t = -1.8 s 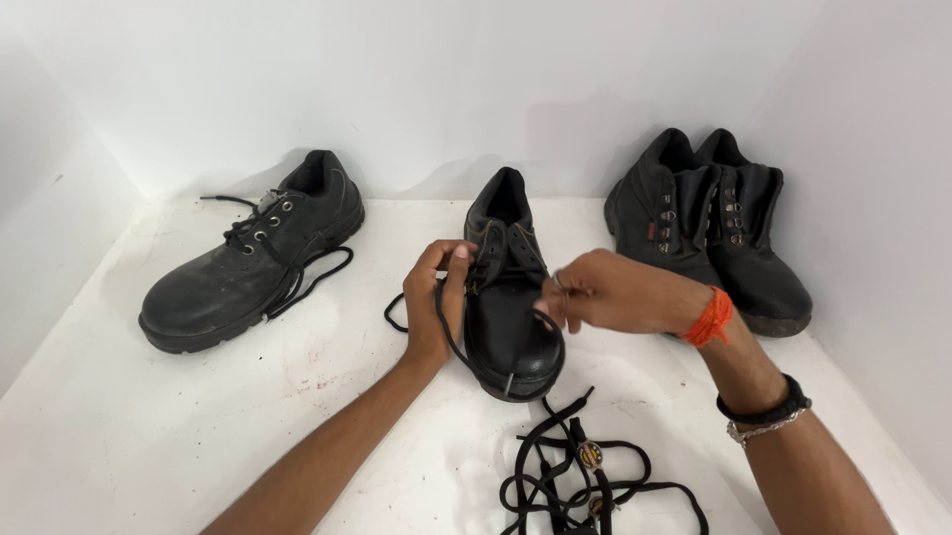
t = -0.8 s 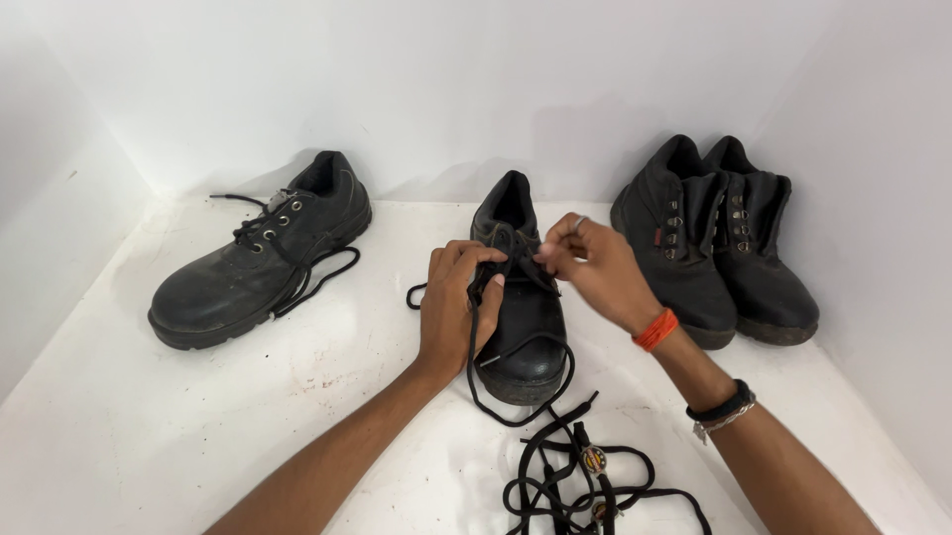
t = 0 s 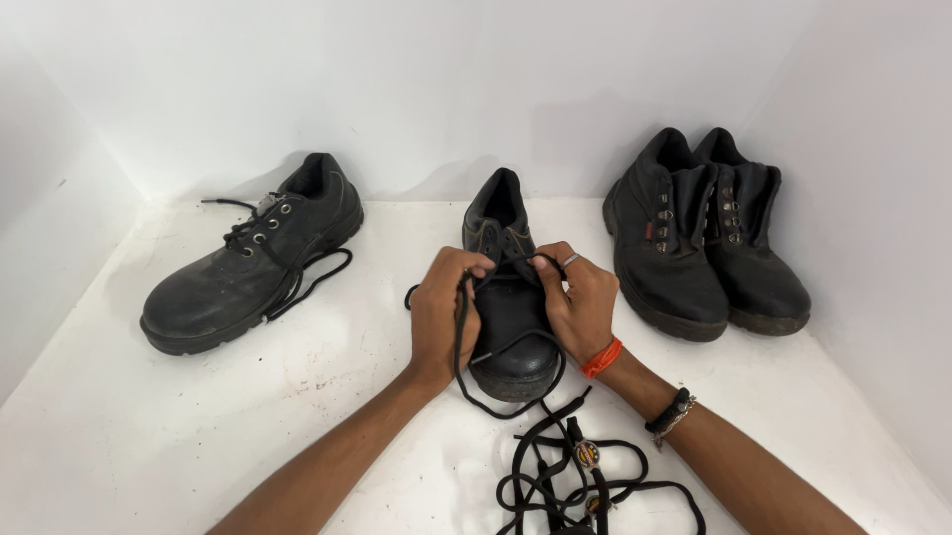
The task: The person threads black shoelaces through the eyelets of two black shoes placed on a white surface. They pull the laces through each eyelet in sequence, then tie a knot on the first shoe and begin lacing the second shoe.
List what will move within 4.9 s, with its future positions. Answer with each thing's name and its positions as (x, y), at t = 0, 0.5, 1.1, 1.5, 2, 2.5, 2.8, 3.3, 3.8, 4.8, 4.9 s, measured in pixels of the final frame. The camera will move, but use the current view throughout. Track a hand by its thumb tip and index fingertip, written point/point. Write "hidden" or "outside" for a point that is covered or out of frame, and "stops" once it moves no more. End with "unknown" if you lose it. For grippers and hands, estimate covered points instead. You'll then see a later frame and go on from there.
black shoelace: (480, 354) (494, 352) (496, 345) (502, 346) (499, 349) (500, 348) (504, 347) (504, 345) (506, 343) (512, 335) (546, 335)
left hand: (465, 284)/(485, 262) (499, 273)/(498, 263) (502, 281)/(504, 274) (509, 315)/(516, 303) (493, 288)/(502, 273) (503, 305)/(508, 295) (505, 297)/(512, 280) (501, 280)/(506, 261) (499, 286)/(494, 280) (514, 267)/(518, 268) (533, 282)/(537, 282)
right hand: (536, 253)/(534, 255) (573, 241)/(557, 257) (540, 274)/(538, 281) (513, 290)/(511, 256) (518, 303)/(512, 294) (506, 293)/(497, 280) (511, 284)/(506, 280) (552, 261)/(544, 261) (509, 286)/(502, 258) (512, 291)/(517, 250) (517, 285)/(514, 275)

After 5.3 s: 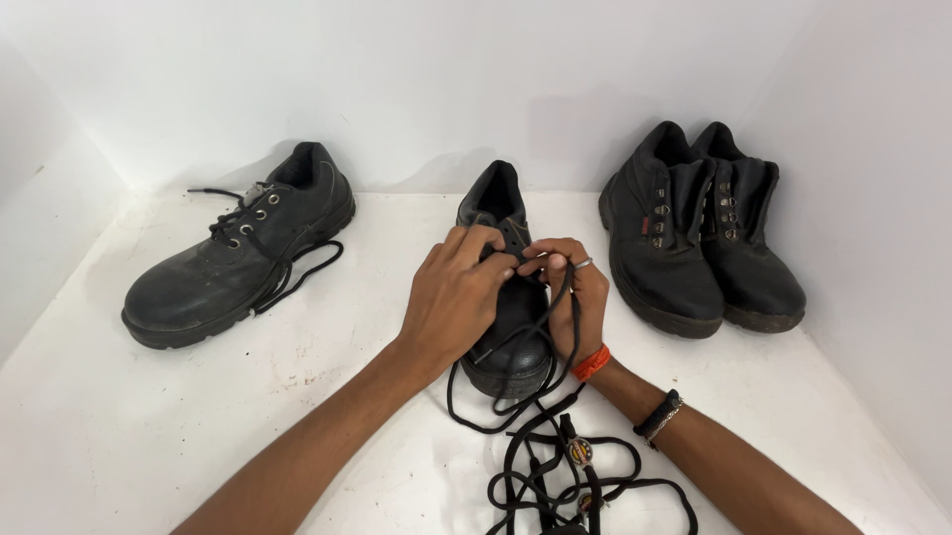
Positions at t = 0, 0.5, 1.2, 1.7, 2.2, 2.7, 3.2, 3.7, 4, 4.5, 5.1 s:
black shoelace: (531, 331) (529, 331) (527, 324) (521, 325) stops
left hand: (506, 272)/(507, 266) (497, 278)/(497, 273) (464, 259)/(472, 258) (465, 257)/(473, 257) (483, 270)/(487, 258) (480, 267)/(482, 265) (504, 285)/(501, 266) (490, 270)/(489, 270) (499, 293)/(504, 269) (490, 264)/(490, 271) (494, 280)/(495, 271)
right hand: (554, 251)/(532, 249) (560, 299)/(538, 251) (580, 257)/(563, 233) (531, 287)/(515, 270) (508, 263)/(505, 264) (507, 251)/(495, 239) (496, 273)/(489, 265) (524, 274)/(522, 271) (511, 271)/(502, 266) (527, 279)/(522, 267) (499, 274)/(489, 262)

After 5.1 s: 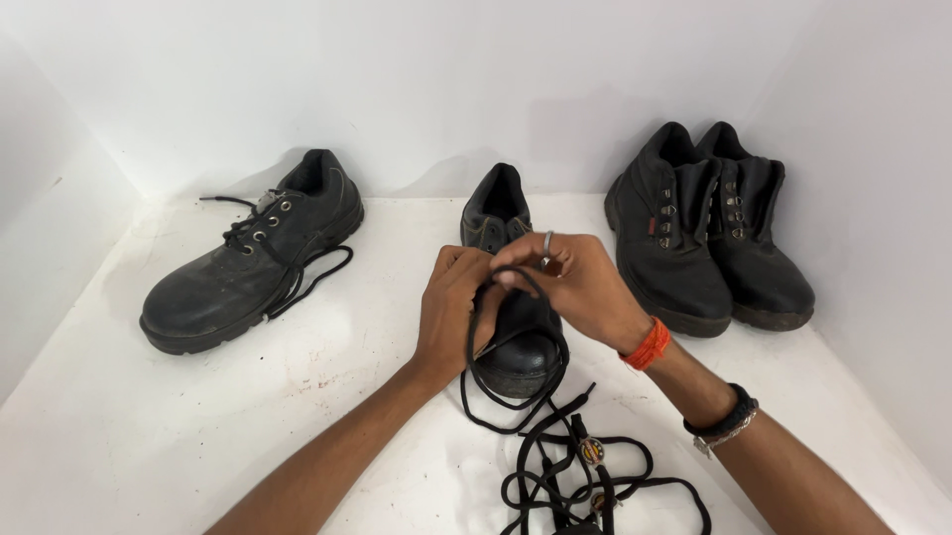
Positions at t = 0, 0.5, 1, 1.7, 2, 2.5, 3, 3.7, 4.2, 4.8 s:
black shoelace: (522, 330) (524, 328) (511, 335) (495, 332) (495, 335) (511, 326) (552, 309) (529, 345) stops
left hand: (499, 283)/(500, 274) (522, 287)/(500, 255) (512, 294)/(485, 236) (465, 282)/(476, 254) (466, 280)/(479, 259) (462, 269)/(463, 245) (462, 256)/(469, 255) (480, 270)/(465, 238) (474, 269)/(458, 231) (467, 271)/(449, 233)
right hand: (505, 277)/(494, 265) (520, 261)/(500, 244) (511, 299)/(474, 281) (506, 284)/(510, 283) (513, 276)/(518, 283) (546, 256)/(534, 266) (585, 226)/(574, 233) (512, 277)/(485, 218) (504, 281)/(485, 257) (503, 280)/(491, 275)

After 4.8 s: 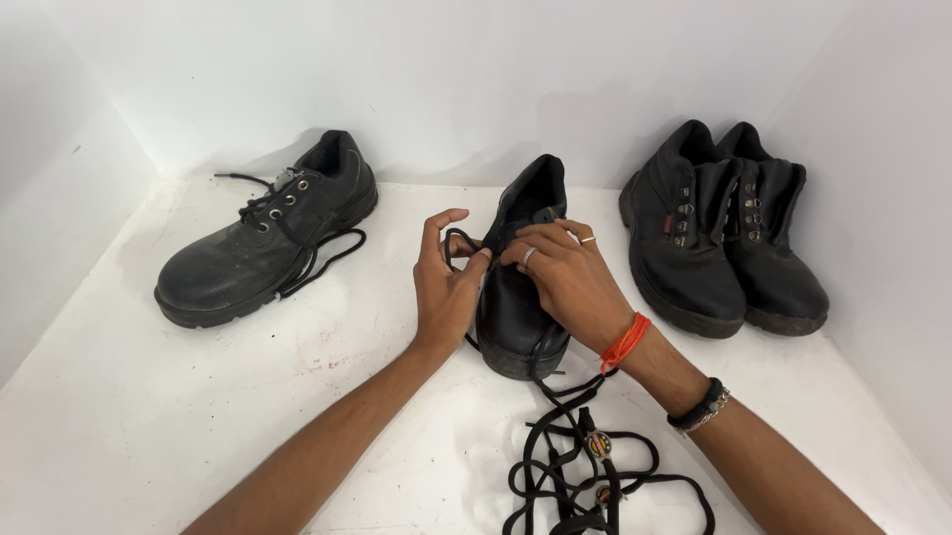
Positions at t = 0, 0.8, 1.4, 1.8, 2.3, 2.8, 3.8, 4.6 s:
left hand: (485, 255)/(469, 216) (491, 255)/(480, 227) (492, 259)/(485, 232) (491, 254)/(483, 231) (489, 264)/(493, 242) (479, 252)/(488, 236) (497, 248)/(497, 246) (492, 245)/(494, 250)
right hand: (521, 267)/(510, 261) (550, 241)/(543, 233) (512, 268)/(512, 248) (542, 249)/(536, 246) (555, 224)/(550, 234) (551, 244)/(541, 231) (516, 255)/(529, 240) (519, 258)/(529, 263)

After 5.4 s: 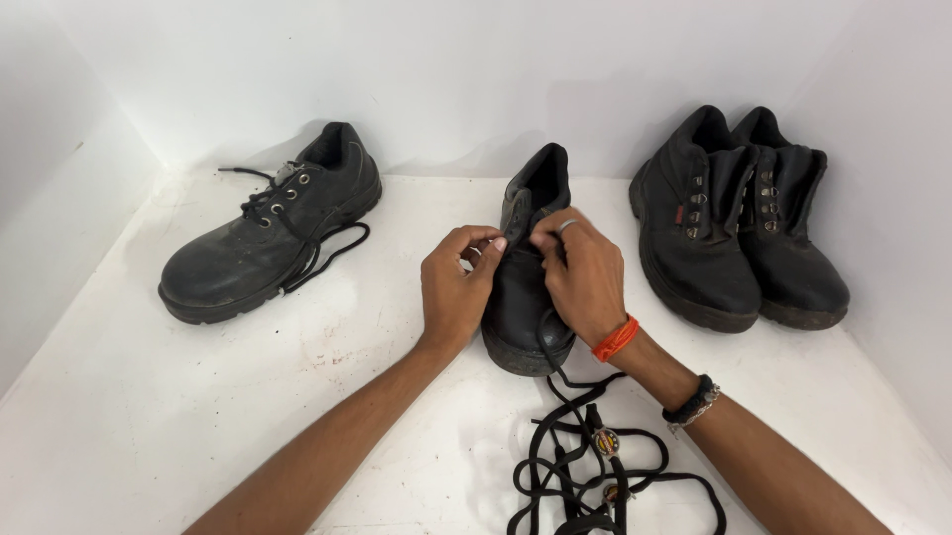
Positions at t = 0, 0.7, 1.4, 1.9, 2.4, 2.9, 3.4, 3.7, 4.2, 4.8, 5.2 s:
black shoelace: (541, 327) (539, 324) (541, 322) (542, 324) (543, 324) (542, 324) (539, 323) (553, 356) (580, 363) (565, 381) (528, 410)
left hand: (503, 245)/(502, 240) (499, 241)/(498, 240) (485, 237)/(489, 240) (499, 242)/(500, 239) (492, 242)/(494, 231) (492, 241)/(500, 229) (514, 249)/(505, 238) (510, 246)/(503, 235) (507, 241)/(502, 233) stops
right hand: (542, 237)/(542, 242) (528, 240)/(542, 256) (545, 228)/(546, 234) (525, 244)/(527, 241) (523, 248)/(534, 234) (539, 238)/(546, 252) (539, 247)/(538, 250) (568, 299)/(563, 302) (594, 340)/(599, 340) (599, 349)/(601, 339) (569, 421)/(561, 415)

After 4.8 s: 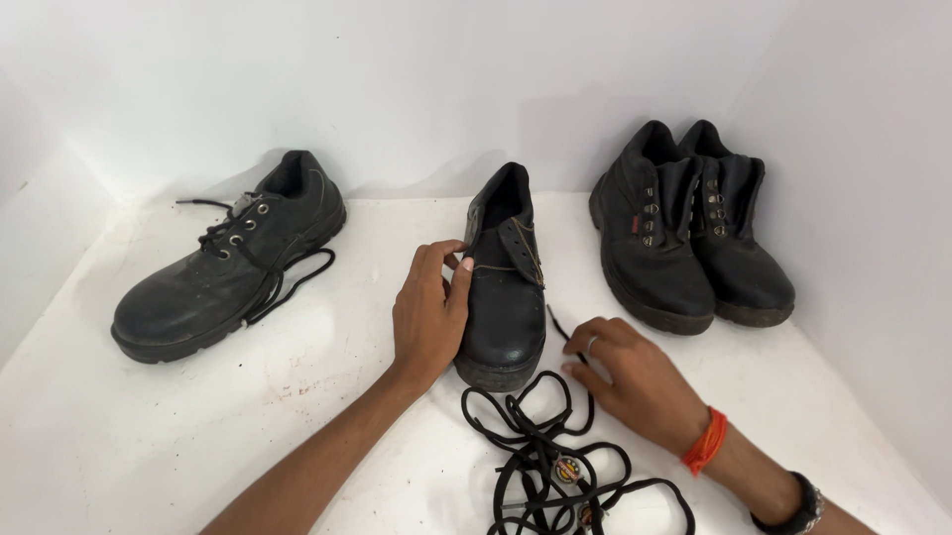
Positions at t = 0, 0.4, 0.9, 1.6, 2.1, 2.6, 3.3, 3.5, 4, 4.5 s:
black low-cut shoe with tan stitching: (503, 279) (501, 280) (538, 269) (566, 252) stops
black shoelace: (535, 398) (501, 430) (500, 443) stops
black laced shoe with silver eyelets: (231, 262) (231, 262) (231, 262) (231, 262) (240, 260) (426, 283) (428, 293) (427, 297) (419, 296) (416, 293)
left hand: (470, 260)/(463, 252) (467, 263)/(460, 258) (504, 289)/(502, 255) (476, 299)/(478, 256) (280, 274)/(220, 244) (426, 269)/(410, 241) (406, 282)/(404, 249) (409, 274)/(398, 228) (403, 278)/(398, 236) (404, 286)/(412, 248)
right hand: (567, 364)/(568, 354) (541, 439)/(534, 433) (524, 394)/(515, 331) (557, 328)/(554, 290) (556, 338)/(554, 295) (554, 340)/(553, 292) (557, 338)/(555, 290) (550, 334)/(556, 293) (441, 248)/(418, 208) (453, 265)/(427, 250)

